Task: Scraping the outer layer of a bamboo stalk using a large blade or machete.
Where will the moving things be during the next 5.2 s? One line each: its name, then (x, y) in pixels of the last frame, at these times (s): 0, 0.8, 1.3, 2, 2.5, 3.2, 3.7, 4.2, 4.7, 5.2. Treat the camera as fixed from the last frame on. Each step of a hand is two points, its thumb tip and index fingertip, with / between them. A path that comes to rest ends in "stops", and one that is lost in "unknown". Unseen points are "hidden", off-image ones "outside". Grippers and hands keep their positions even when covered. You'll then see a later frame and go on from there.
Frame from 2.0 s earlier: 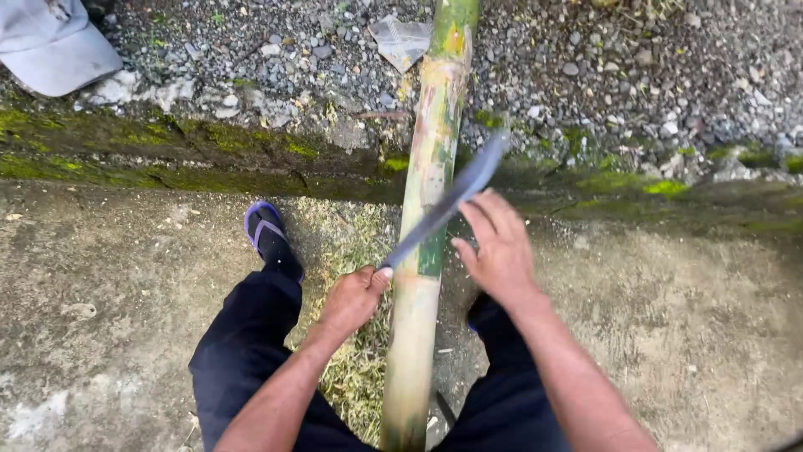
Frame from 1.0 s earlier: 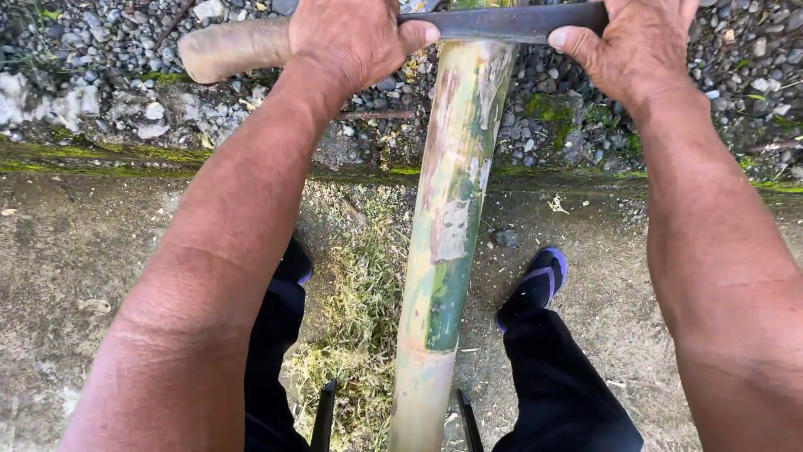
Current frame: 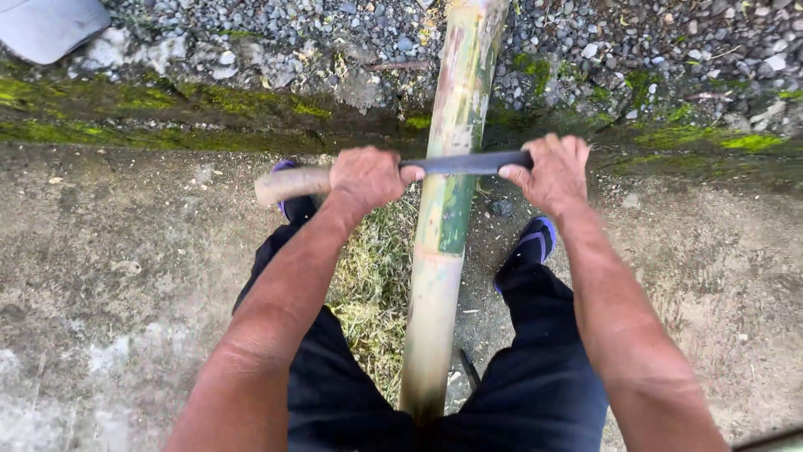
machete with wooden handle: (420, 168) (411, 232) (403, 229) (433, 9) (419, 121) (418, 137) (411, 221) (417, 128) (436, 5) (403, 170)
left hand: (428, 167)/(392, 174) (407, 245)/(372, 253) (403, 228)/(377, 233) (431, 11)/(395, 6) (419, 121)/(386, 130) (411, 140)/(386, 151) (406, 225)/(382, 224) (414, 119)/(385, 133) (435, 2)/(406, 9) (399, 167)/(370, 182)
right hand: (497, 175)/(524, 158) (497, 234)/(517, 212) (485, 228)/(509, 202) (519, 25)/outside (499, 129)/(525, 114) (491, 144)/(517, 132) (486, 229)/(513, 210) (496, 127)/(517, 103) (520, 13)/outside (482, 172)/(499, 145)

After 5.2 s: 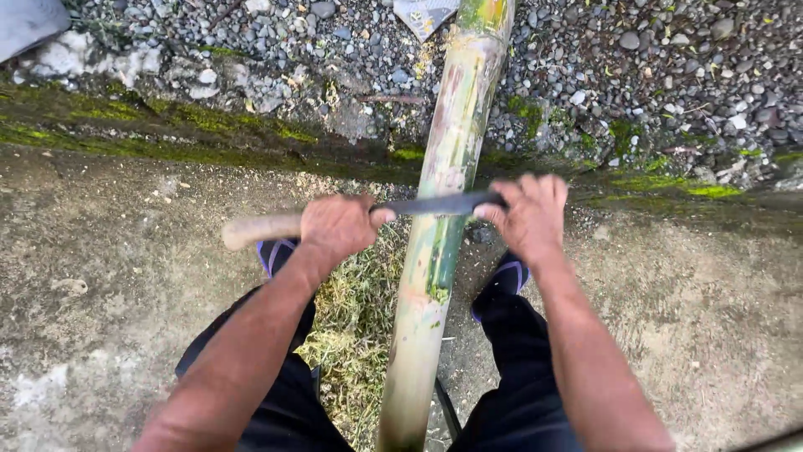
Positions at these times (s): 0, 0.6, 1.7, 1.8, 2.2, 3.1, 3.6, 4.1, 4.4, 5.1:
machete with wooden handle: (397, 208) (427, 125) (434, 83) (430, 96) (399, 195) (417, 167) (391, 288) (411, 207) (397, 255) (426, 170)
left hand: (394, 209)/(362, 219) (416, 124)/(388, 139) (425, 93)/(401, 104) (423, 106)/(396, 115) (393, 200)/(367, 202) (402, 179)/(374, 187) (386, 291)/(356, 293) (391, 217)/(365, 225) (387, 252)/(356, 260) (408, 175)/(383, 187)
right hand: (476, 216)/(493, 187) (504, 114)/(523, 77) (509, 77)/(527, 37) (505, 84)/(525, 42) (473, 191)/(498, 156) (487, 159)/(508, 121) (463, 287)/(495, 255) (477, 207)/(502, 178) (470, 253)/(498, 225) (498, 163)/(523, 134)

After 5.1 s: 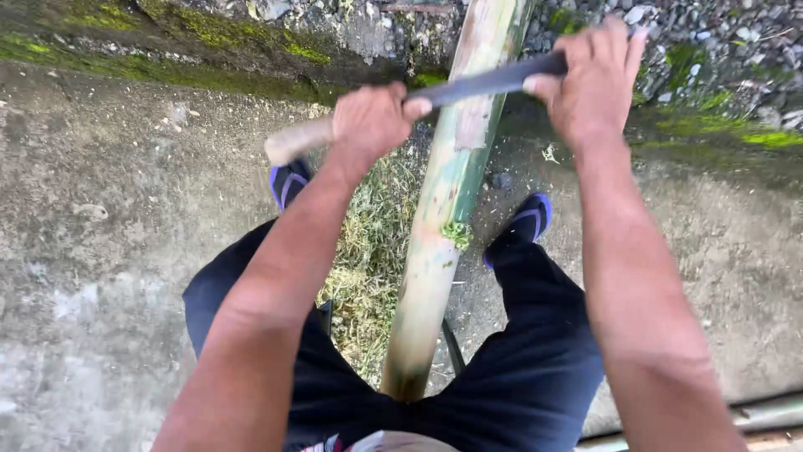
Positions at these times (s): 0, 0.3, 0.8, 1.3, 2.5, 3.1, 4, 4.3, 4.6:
machete with wooden handle: (445, 94) (418, 193) (414, 161) (411, 192) (403, 215) (409, 198) (430, 126) (403, 226) (432, 114)
left hand: (425, 99)/(397, 115) (416, 182)/(382, 189) (412, 174)/(377, 177) (413, 193)/(379, 203) (405, 204)/(366, 211) (408, 192)/(374, 200) (415, 134)/(385, 132) (400, 227)/(373, 227) (422, 121)/(386, 132)
right hand: (527, 88)/(559, 52) (500, 191)/(534, 166) (497, 174)/(531, 148) (493, 200)/(525, 174) (489, 216)/(520, 191) (497, 195)/(526, 172) (510, 122)/(539, 87) (483, 237)/(510, 211) (513, 116)/(540, 82)

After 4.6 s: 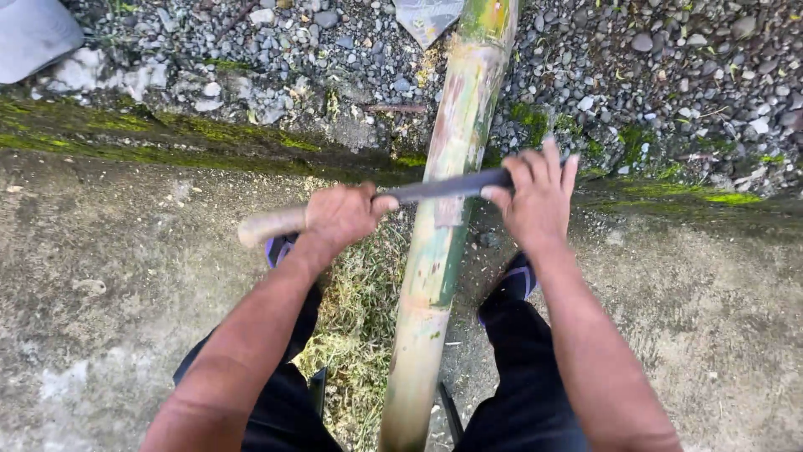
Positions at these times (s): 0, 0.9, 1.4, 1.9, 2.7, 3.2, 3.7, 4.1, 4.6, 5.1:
machete with wooden handle: (408, 193) (406, 151) (400, 142) (409, 91) (418, 89) (417, 127) (403, 136) (414, 131) (415, 109) (415, 100)
left hand: (398, 201)/(366, 209) (409, 159)/(376, 154) (410, 154)/(363, 141) (431, 101)/(369, 113) (427, 85)/(372, 107) (402, 158)/(361, 174) (394, 162)/(348, 187) (400, 155)/(362, 167) (401, 150)/(358, 176) (404, 162)/(358, 188)
right hand: (484, 193)/(506, 163) (502, 166)/(529, 155) (501, 167)/(512, 149) (524, 113)/(531, 101) (531, 72)/(535, 66) (502, 116)/(510, 110) (501, 133)/(502, 128) (518, 92)/(522, 102) (512, 76)/(513, 65) (516, 89)/(517, 91)

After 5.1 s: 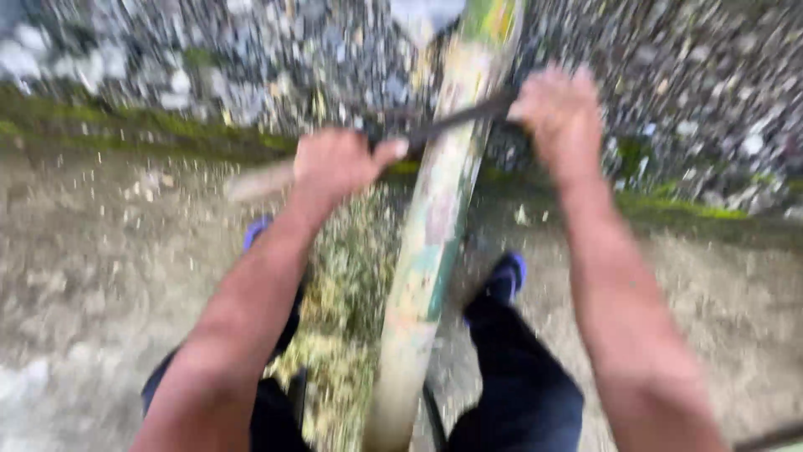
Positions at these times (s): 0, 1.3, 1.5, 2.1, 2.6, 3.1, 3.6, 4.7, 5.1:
machete with wooden handle: (408, 139) (367, 129) (367, 132) (352, 142) (352, 145) (325, 226) (357, 230) (423, 324) (414, 153)
left hand: (395, 202)/(346, 225) (381, 152)/(321, 167) (377, 149)/(318, 153) (355, 176)/(293, 195) (364, 154)/(307, 179) (339, 258)/(330, 284) (344, 288)/(349, 282) (393, 349)/(386, 364) (395, 161)/(375, 182)
right hand: (514, 135)/(515, 137) (492, 135)/(496, 129) (490, 139)/(497, 130) (473, 125)/(483, 114) (490, 118)/(491, 122) (414, 233)/(429, 186) (490, 269)/(490, 253) (469, 338)/(463, 350) (496, 117)/(514, 72)

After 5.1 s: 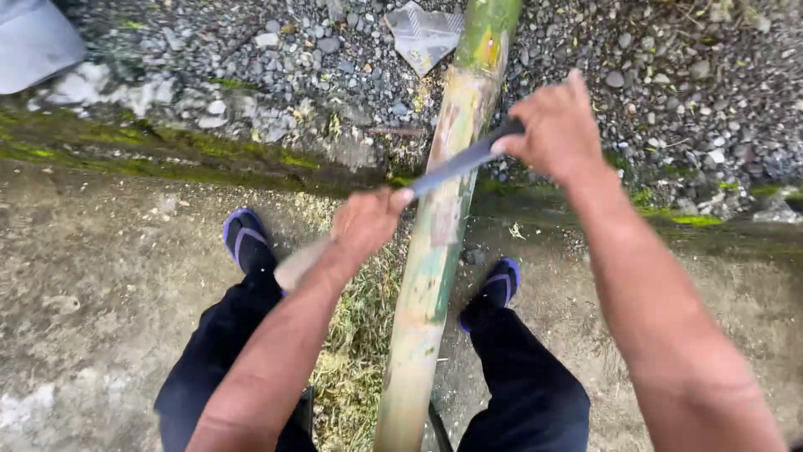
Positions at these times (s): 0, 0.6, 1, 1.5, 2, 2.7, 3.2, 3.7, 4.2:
machete with wooden handle: (424, 185) (431, 132) (408, 217) (424, 174) (427, 147) (428, 170) (413, 261) (410, 196) (391, 293)
left hand: (407, 192)/(387, 211) (417, 138)/(400, 150) (396, 219)/(374, 234) (408, 180)/(392, 196) (413, 152)/(392, 171) (412, 175)/(393, 194) (398, 257)/(378, 273) (397, 197)/(378, 216) (374, 302)/(352, 318)
right hand: (496, 153)/(510, 115) (496, 103)/(513, 81) (473, 197)/(491, 174) (487, 147)/(504, 119) (488, 125)/(502, 91) (491, 147)/(507, 116) (477, 242)/(498, 210) (473, 176)/(485, 139) (448, 282)/(471, 252)

